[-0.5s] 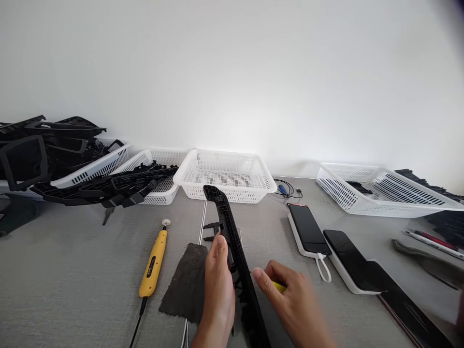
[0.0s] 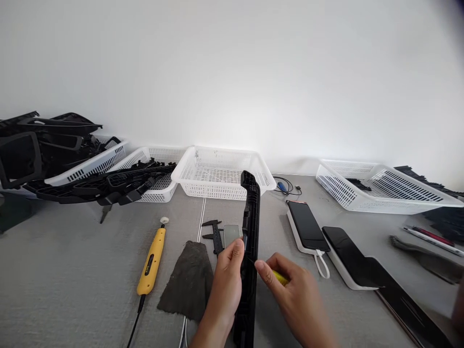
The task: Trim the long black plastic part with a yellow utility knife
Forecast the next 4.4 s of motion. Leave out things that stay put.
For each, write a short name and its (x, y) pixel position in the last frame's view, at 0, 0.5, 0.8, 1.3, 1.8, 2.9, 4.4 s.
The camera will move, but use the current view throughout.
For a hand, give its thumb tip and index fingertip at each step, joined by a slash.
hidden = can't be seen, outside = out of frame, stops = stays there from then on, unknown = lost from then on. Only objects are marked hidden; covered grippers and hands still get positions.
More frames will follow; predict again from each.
long black plastic part: (249, 263) (240, 264) (235, 263) (215, 258) (207, 256) (220, 257) (244, 257)
yellow utility knife: (279, 277) (272, 292) (277, 295) (260, 299) (249, 303) (262, 305) (278, 291)
left hand: (242, 238)/(244, 241) (233, 232)/(237, 248) (224, 231)/(230, 249) (190, 240)/(189, 235) (180, 241)/(182, 234) (199, 231)/(200, 227) (232, 239)/(236, 238)
right hand: (255, 263)/(271, 288) (243, 287)/(264, 306) (247, 282)/(270, 307) (235, 280)/(250, 305) (230, 282)/(237, 299) (237, 293)/(241, 280) (249, 283)/(268, 292)

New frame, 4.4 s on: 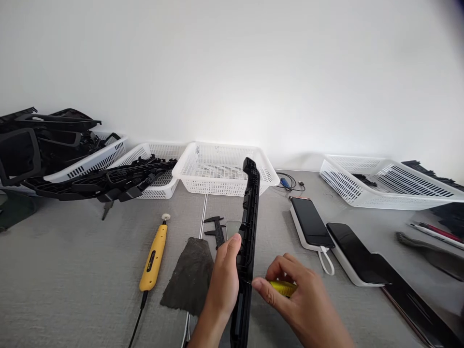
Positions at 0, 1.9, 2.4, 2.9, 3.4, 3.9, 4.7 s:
long black plastic part: (246, 253) hidden hidden (223, 252) stops
yellow utility knife: (281, 288) (279, 325) (275, 323) (272, 315) (276, 316) (274, 314) (283, 323)
right hand: (251, 280)/(271, 288) (260, 340)/(269, 313) (255, 343)/(264, 311) (248, 326)/(270, 310) (246, 324)/(269, 309) (247, 324)/(270, 310) (258, 335)/(272, 309)

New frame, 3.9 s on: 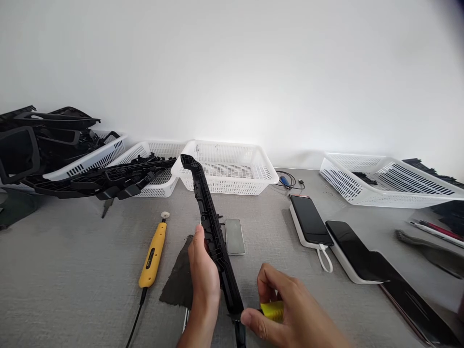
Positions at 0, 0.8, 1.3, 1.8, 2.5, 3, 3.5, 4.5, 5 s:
long black plastic part: (218, 249) (221, 250) (222, 251) (220, 251) (227, 249) (251, 247) (238, 241) (243, 243) (248, 241)
yellow utility knife: (271, 310) (280, 319) (281, 322) (280, 315) (275, 314) (284, 283) (280, 287) (276, 292) (286, 280)
left hand: (198, 226)/(210, 227) (202, 226)/(214, 227) (203, 224)/(216, 228) (202, 224)/(214, 228) (208, 224)/(220, 230) (246, 233)/(243, 246) (231, 223)/(231, 222) (239, 224)/(241, 240) (240, 226)/(252, 239)
right hand: (245, 320)/(267, 306) (256, 331)/(270, 305) (260, 328)/(274, 308) (254, 317)/(272, 304) (247, 311)/(267, 301) (256, 273)/(278, 281) (254, 288)/(273, 288) (248, 276)/(272, 284) (258, 264)/(279, 280)

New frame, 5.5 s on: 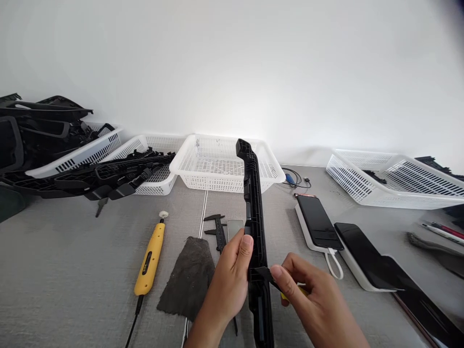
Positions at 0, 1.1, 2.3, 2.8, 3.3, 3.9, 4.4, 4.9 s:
long black plastic part: (258, 247) (259, 249) (260, 263) (261, 255) (236, 261) (235, 266) (239, 265) (242, 269)
yellow utility knife: (296, 289) (300, 292) (299, 285) (295, 279) (283, 271) (283, 270) (290, 263) (283, 263)
left hand: (252, 231)/(254, 256) (253, 233)/(253, 259) (259, 250)/(272, 237) (274, 259)/(271, 227) (238, 231)/(234, 218) (224, 223)/(234, 222) (230, 225)/(244, 222) unknown
right hand: (273, 266)/(291, 294) (272, 271)/(295, 299) (280, 263)/(298, 292) (272, 257)/(287, 285) (280, 268)/(286, 281) (277, 273)/(284, 284) (286, 262)/(293, 274) (280, 260)/(288, 275)

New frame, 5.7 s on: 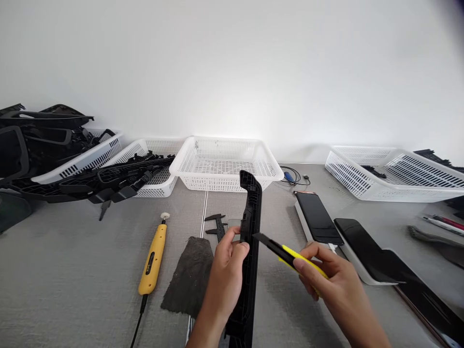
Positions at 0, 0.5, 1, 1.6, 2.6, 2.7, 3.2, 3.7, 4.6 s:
long black plastic part: (248, 273) (254, 277) (256, 276) (250, 269) (253, 275) (251, 276) (247, 281) (246, 281) (246, 288)
yellow utility knife: (293, 258) (289, 255) (290, 255) (286, 257) (286, 252) (294, 246) (291, 249) (283, 252) (286, 251)
left hand: (247, 241)/(253, 237) (256, 247)/(261, 246) (260, 247)/(262, 241) (253, 238)/(252, 243) (257, 233)/(258, 237) (255, 233)/(257, 239) (251, 234)/(254, 243) (250, 233)/(250, 232) (250, 233)/(251, 239)
right hand: (294, 254)/(301, 269) (289, 256)/(295, 268) (294, 252)/(299, 267) (290, 252)/(295, 269) (290, 251)/(293, 265) (293, 250)/(295, 264) (288, 252)/(293, 266) (284, 249)/(287, 266) (284, 253)/(288, 267)

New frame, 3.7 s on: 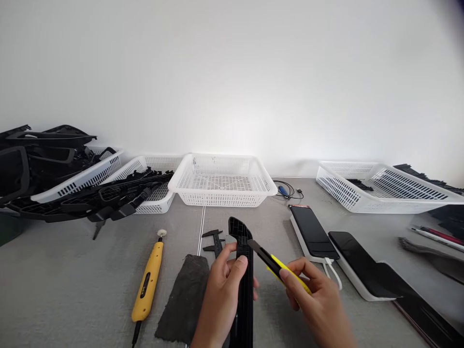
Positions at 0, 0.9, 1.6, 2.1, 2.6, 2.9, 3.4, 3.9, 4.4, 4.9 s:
long black plastic part: (245, 302) (245, 309) (253, 314) (254, 316) (261, 317) (262, 319) (248, 303) (251, 307) (250, 331) outside
yellow utility knife: (281, 269) (283, 268) (288, 273) (290, 274) (289, 274) (289, 275) (271, 270) (268, 265) (267, 267) (275, 282)
left hand: (247, 249)/(248, 248) (247, 249)/(249, 256) (257, 260)/(256, 258) (256, 260)/(260, 269) (265, 269)/(266, 263) (265, 270)/(265, 267) (249, 257)/(248, 262) (251, 262)/(247, 260) (248, 266)/(236, 251) (249, 264)/(227, 242)
right hand: (282, 265)/(286, 283) (282, 270)/(287, 285) (288, 272)/(294, 286) (291, 273)/(298, 287) (290, 275)/(294, 282) (290, 272)/(294, 277) (265, 267)/(269, 275) (266, 268)/(267, 268) (272, 284)/(267, 273) (281, 303)/(272, 285)

